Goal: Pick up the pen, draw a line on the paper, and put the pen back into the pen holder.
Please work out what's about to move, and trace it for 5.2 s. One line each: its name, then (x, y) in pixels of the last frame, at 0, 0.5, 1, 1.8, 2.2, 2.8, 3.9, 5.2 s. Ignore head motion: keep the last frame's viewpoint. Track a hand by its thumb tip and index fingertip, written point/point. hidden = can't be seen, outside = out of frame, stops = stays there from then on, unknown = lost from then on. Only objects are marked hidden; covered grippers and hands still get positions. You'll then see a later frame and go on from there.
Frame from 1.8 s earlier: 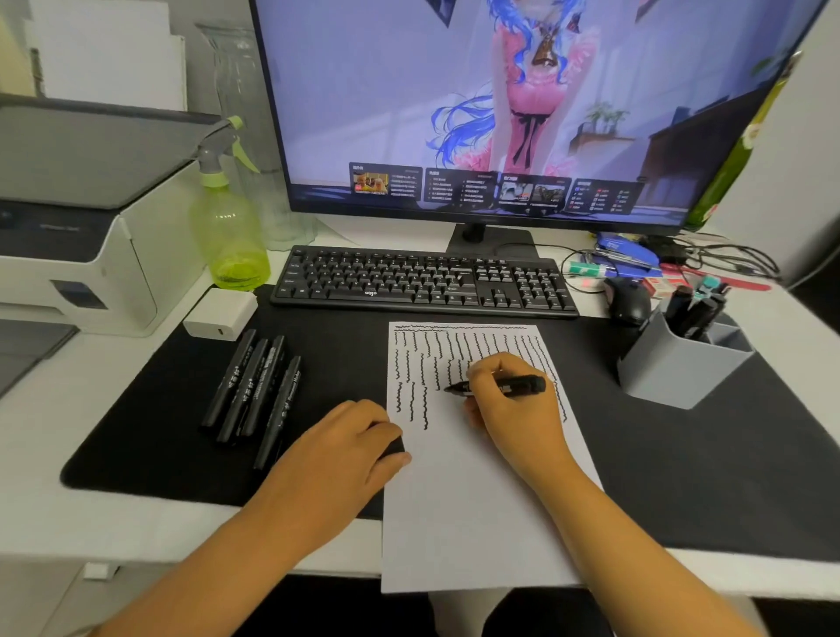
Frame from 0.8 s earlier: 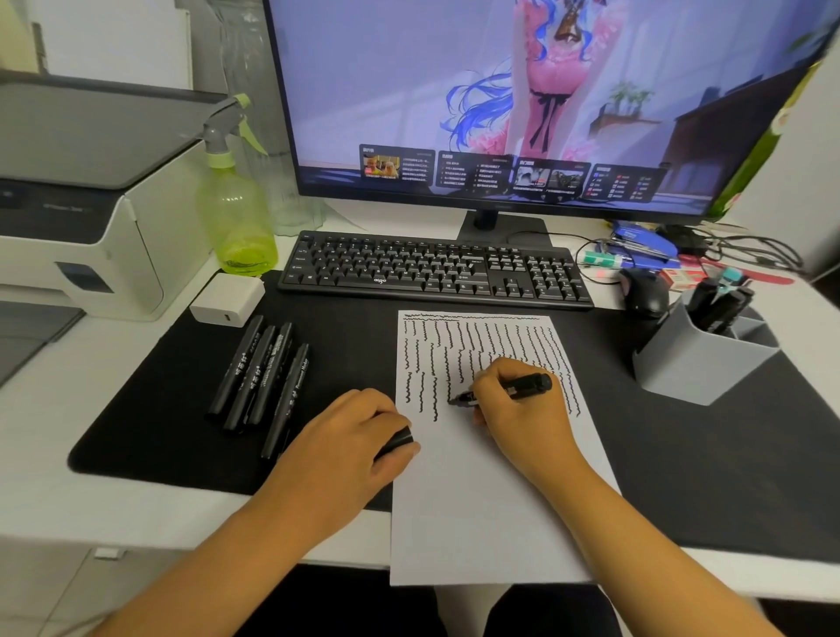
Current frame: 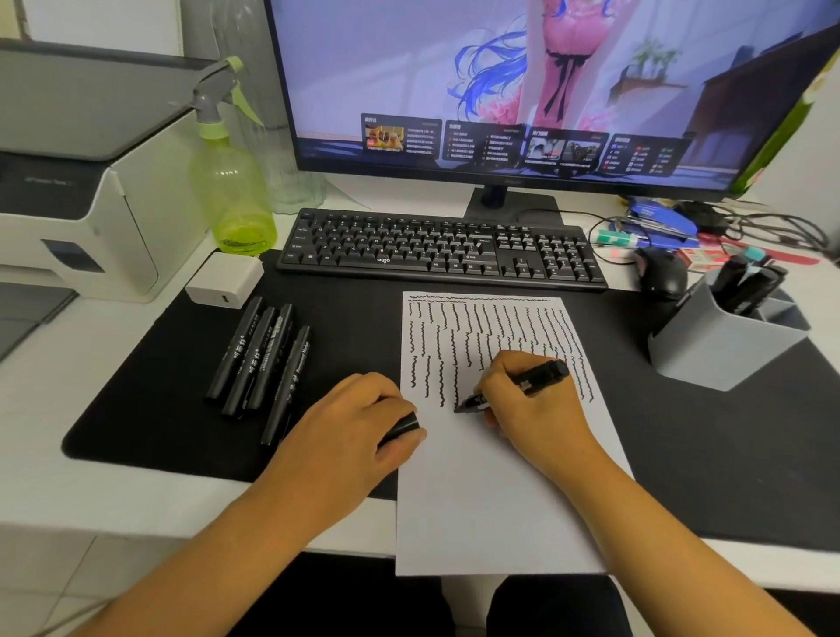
black marker pen: (512, 386) (578, 407) (524, 438) outside outside (800, 276) hidden hidden
gray pen holder: (724, 338) (724, 338) (724, 338) (724, 338) (724, 338) (724, 338) (707, 340) (666, 324)
left hand: (425, 435)/(415, 415) (435, 437)/(425, 408) (473, 465)/(469, 434) (350, 411)/(356, 346) (289, 411)/(286, 382) (300, 398)/(296, 359) (298, 398)/(286, 361) (295, 402)/(278, 355)
right hand: (488, 379)/(490, 401) (555, 387)/(524, 411) (495, 416)/(488, 446) outside outside (752, 249)/(781, 288) (736, 286)/(734, 251) (695, 325)/(716, 241)

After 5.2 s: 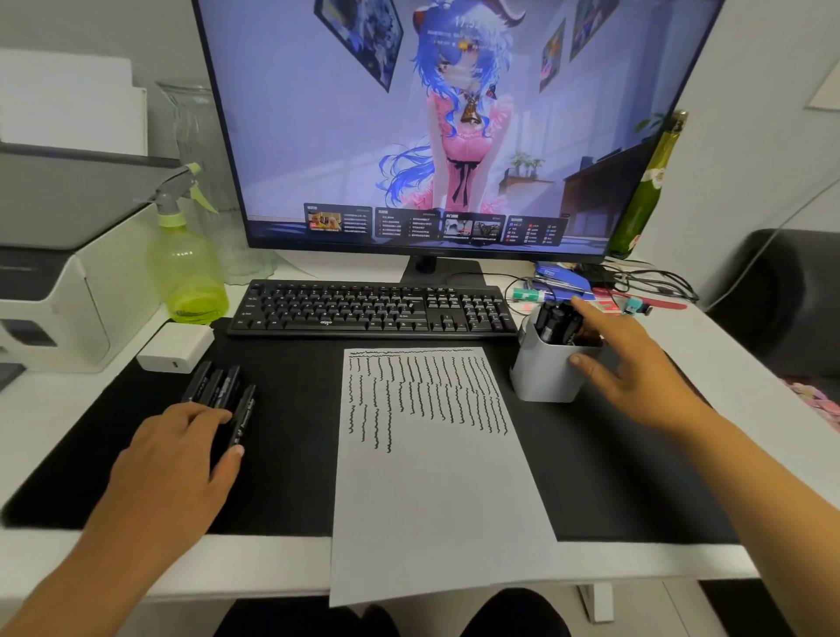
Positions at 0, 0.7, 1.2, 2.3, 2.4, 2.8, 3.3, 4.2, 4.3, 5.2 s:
black marker pen: (238, 427) (319, 393) (421, 426) (462, 392) (454, 401) (443, 415) (443, 416) (447, 430) (447, 431) (457, 433)
left hand: (239, 454)/(224, 412) (320, 412)/(319, 393) (391, 456)/(377, 461) (360, 468)/(354, 444) (361, 474)/(351, 455) (361, 475)/(354, 456) (362, 471)/(354, 455) (362, 470)/(353, 455) (361, 470)/(354, 455) (389, 461)/(384, 435)
right hand: (575, 363)/(576, 297) (399, 437)/(398, 424) (397, 408)/(409, 433) (433, 382)/(434, 390) (430, 386)/(426, 401) (425, 402)/(419, 413) (428, 406)/(417, 420) (430, 421)/(432, 439) (429, 422)/(432, 440) (441, 412)/(417, 429)

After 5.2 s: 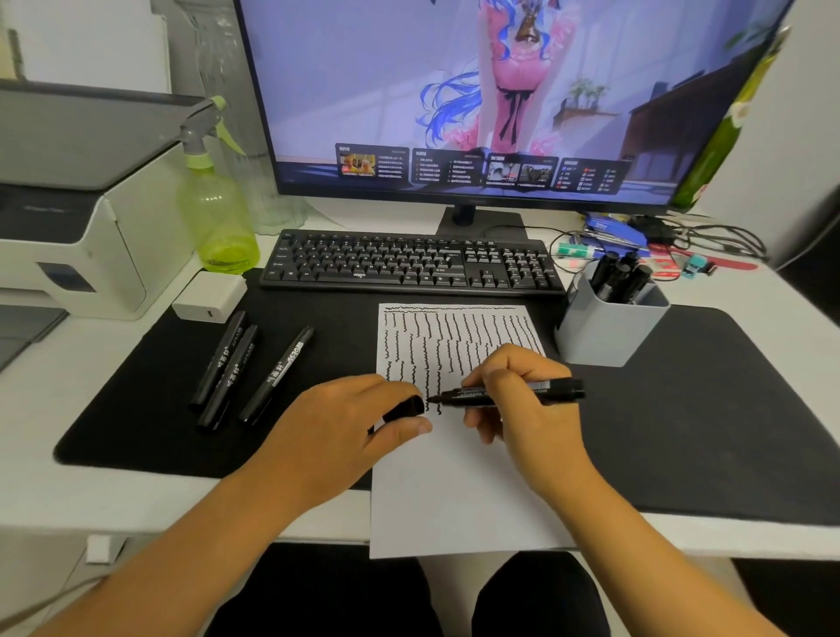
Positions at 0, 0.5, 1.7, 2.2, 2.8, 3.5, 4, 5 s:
black marker pen: (507, 394) (491, 404) (738, 258) (666, 280) hidden hidden hidden hidden
black marker pen: (277, 376) (277, 376) (277, 376) (277, 376) (327, 343) (489, 395) (586, 344) (498, 370)
left hand: (432, 420)/(423, 393) (445, 425)/(454, 398) (288, 400)/(264, 357) (303, 378)/(282, 338) (321, 359)/(320, 330) (450, 415)/(451, 388) (369, 404)/(366, 385) (399, 430)/(401, 400)
right hand: (490, 371)/(462, 389) (470, 382)/(462, 405) (754, 234)/(718, 263) (640, 244)/(677, 300) (685, 242)/(670, 301) (467, 370)/(456, 396) (565, 320)/(546, 336) (480, 359)/(469, 372)

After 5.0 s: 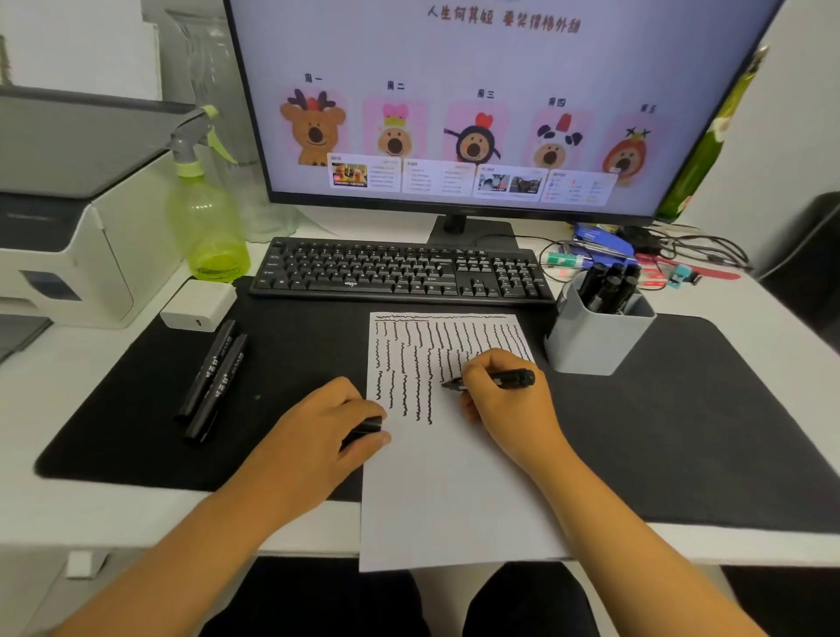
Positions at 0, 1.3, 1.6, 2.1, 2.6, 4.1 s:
black marker pen: (488, 381) (492, 399) (490, 401) (524, 386) (490, 390) (756, 261)
left hand: (390, 440)/(392, 409) (389, 439)/(389, 409) (389, 438)/(390, 409) (396, 417)/(393, 398) (422, 420)/(426, 394) (229, 395)/(196, 374)
right hand: (471, 368)/(460, 382) (471, 389)/(472, 410) (472, 393)/(470, 412) (502, 372)/(490, 392) (470, 369)/(455, 389) (745, 231)/(744, 262)

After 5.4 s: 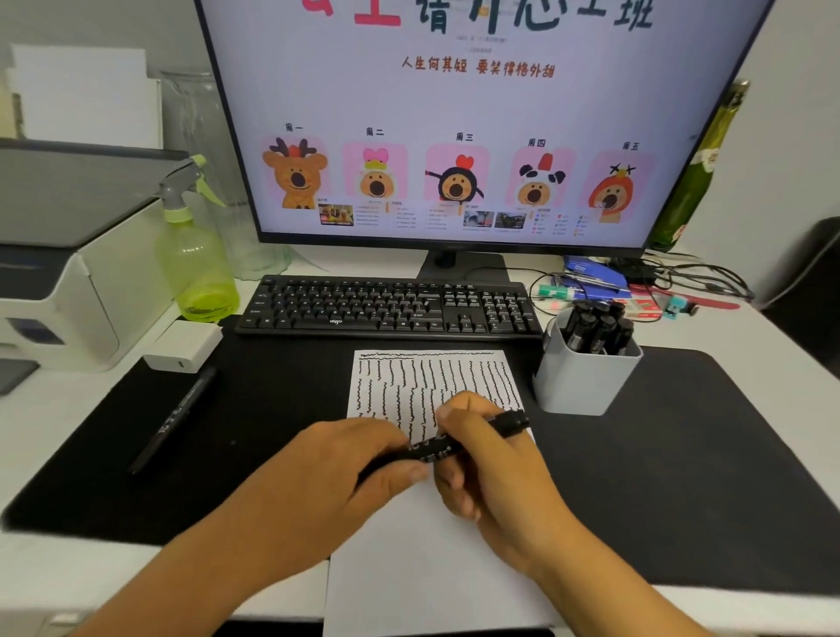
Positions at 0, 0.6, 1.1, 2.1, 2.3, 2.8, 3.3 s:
black marker pen: (446, 445) (669, 388) (485, 419) (483, 432) (483, 437) (483, 444) (505, 434)
left hand: (426, 471)/(420, 456) (323, 469)/(311, 498) (362, 491)/(361, 469) (363, 489)/(364, 467) stops
right hand: (435, 410)/(446, 443) (655, 352)/(669, 384) (465, 410)/(465, 429) (467, 423)/(463, 448) (467, 428)/(465, 451) (464, 437)/(463, 459) (489, 424)/(483, 448)

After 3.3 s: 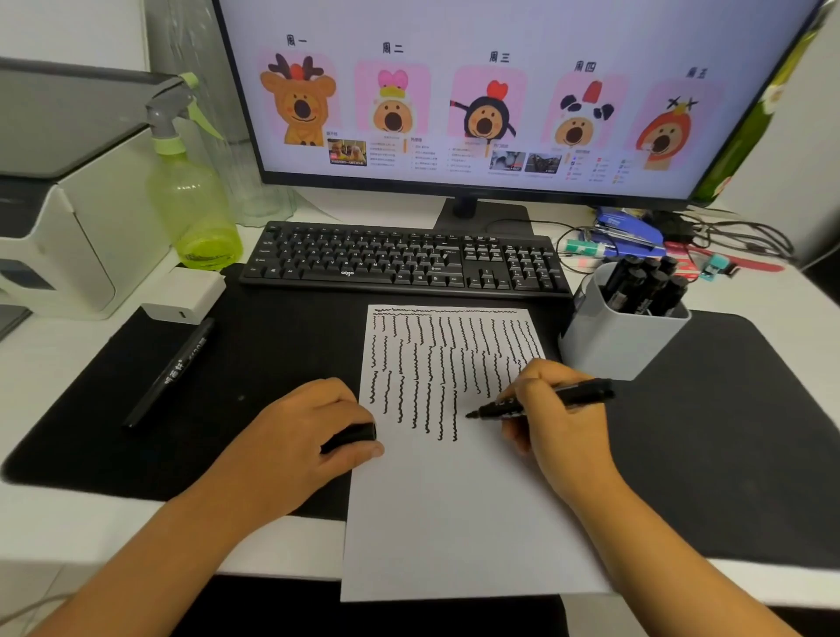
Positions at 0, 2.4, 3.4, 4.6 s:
black marker pen: (539, 401) (766, 264) (690, 293) (690, 293)
black marker pen: (169, 373) (169, 373) (205, 348) (664, 372)
left hand: (384, 449)/(379, 424) (199, 393)/(189, 364) (199, 387)/(191, 337) (314, 453)/(330, 431)
right hand: (518, 388)/(511, 413) (763, 222)/(750, 270) outside/(802, 267) (634, 337)/(639, 371)

